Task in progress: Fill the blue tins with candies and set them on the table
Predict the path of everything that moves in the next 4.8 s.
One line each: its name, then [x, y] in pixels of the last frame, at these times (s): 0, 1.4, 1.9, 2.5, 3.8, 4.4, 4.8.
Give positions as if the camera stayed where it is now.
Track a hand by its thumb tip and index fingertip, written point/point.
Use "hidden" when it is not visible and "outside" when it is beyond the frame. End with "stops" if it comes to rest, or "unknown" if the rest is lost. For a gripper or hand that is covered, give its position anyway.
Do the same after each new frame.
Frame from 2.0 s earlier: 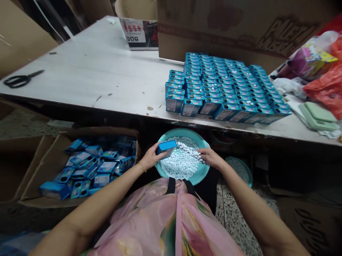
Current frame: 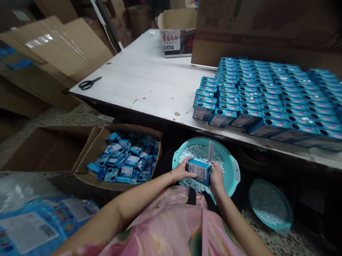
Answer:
blue candy tin: [199, 171] [187, 149] [193, 153] [198, 157] [189, 150] [196, 157] [195, 155]
narrow metal scoop: [211, 152] [204, 166] [215, 160] [212, 162] [198, 177] [208, 161] [217, 158]
left hand: [197, 175]/[194, 159] [190, 156]/[187, 149] [194, 158]/[193, 149] [195, 160]/[198, 153] [192, 156]/[189, 150] [194, 161]/[197, 153] [194, 159]/[194, 151]
right hand: [208, 164]/[204, 164] [216, 175]/[209, 174] [228, 167]/[222, 168] [224, 168]/[219, 168] [210, 180]/[204, 177] [222, 166]/[216, 166] [232, 167]/[224, 164]

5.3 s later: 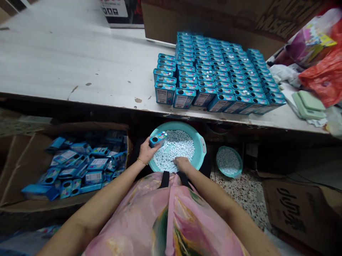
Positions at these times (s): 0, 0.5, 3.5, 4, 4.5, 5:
blue candy tin: [158, 139] [161, 139] [165, 95] stops
blue candy tin: hidden hidden [141, 167] [166, 145] [174, 146] [158, 139]
narrow metal scoop: [171, 161] [180, 148] [175, 148] [186, 145] [179, 145] [186, 139]
left hand: [161, 144]/[157, 138] [163, 145]/[160, 137] [137, 179]/[141, 163] [165, 150]/[164, 140] [170, 150]/[172, 142] [158, 142]/[154, 134]
right hand: [179, 162]/[174, 162] [190, 154]/[184, 152] [181, 154]/[178, 151] [194, 151]/[190, 147] [188, 146]/[183, 146] [196, 144]/[193, 142]

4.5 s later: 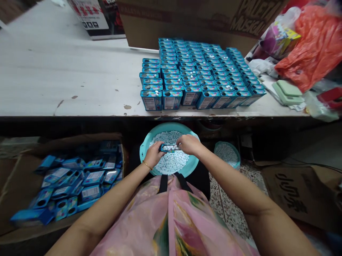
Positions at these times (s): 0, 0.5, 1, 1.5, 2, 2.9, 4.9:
blue candy tin: [168, 148] [151, 143] [148, 140] [153, 139] [163, 146] [154, 141] [153, 141]
narrow metal scoop: [172, 146] [180, 140] [167, 161] [173, 148] [167, 145] [174, 147] [166, 161]
left hand: [165, 152]/[165, 144] [151, 147]/[146, 139] [147, 143]/[142, 137] [154, 143]/[150, 136] [162, 149]/[163, 142] [155, 145]/[151, 138] [155, 145]/[151, 140]
right hand: [181, 146]/[177, 146] [190, 144]/[187, 142] [173, 164]/[170, 164] [184, 154]/[180, 155] [176, 145]/[176, 147] [183, 150]/[179, 148] [173, 163]/[169, 161]

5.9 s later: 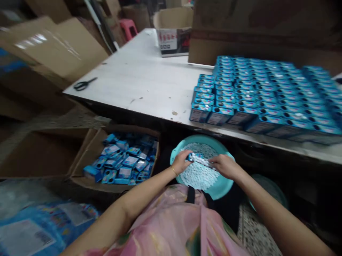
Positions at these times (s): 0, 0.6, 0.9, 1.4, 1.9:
blue candy tin: [196, 157] [194, 156] [192, 154] [189, 153] [194, 155]
narrow metal scoop: [203, 161] [212, 158] [209, 161] [199, 173] [207, 164]
left hand: [194, 162]/[195, 154] [193, 160]/[193, 152] [190, 159]/[189, 151] [190, 158]/[187, 150] [191, 158]/[191, 151]
right hand: [213, 165]/[210, 169] [226, 164]/[219, 163] [219, 168]/[214, 163] [209, 178]/[201, 175] [221, 171]/[213, 172]

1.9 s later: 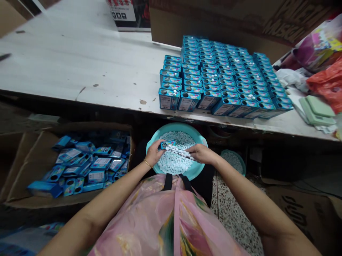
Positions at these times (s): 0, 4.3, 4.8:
blue candy tin: [168, 145] [172, 70] [172, 70]
narrow metal scoop: [180, 151] [177, 151] [175, 158]
left hand: [165, 149]/[165, 141] [96, 115]/[82, 109] [114, 150]/[108, 149]
right hand: [192, 156]/[186, 158] [187, 160]/[182, 155] [186, 163]/[179, 160]

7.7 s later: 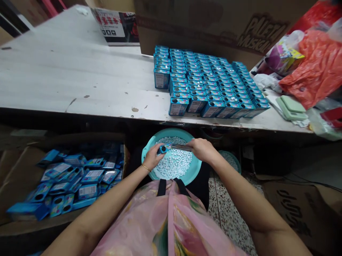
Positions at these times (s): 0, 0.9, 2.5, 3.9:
blue candy tin: [165, 149] [155, 142] [161, 147] [161, 147]
narrow metal scoop: [182, 147] [169, 165] [168, 167] [176, 152]
left hand: [164, 153]/[164, 145] [155, 146]/[152, 141] [161, 152]/[159, 145] [160, 152]/[159, 145]
right hand: [191, 148]/[187, 146] [180, 168]/[173, 167] [176, 169]/[171, 169] [185, 157]/[181, 155]

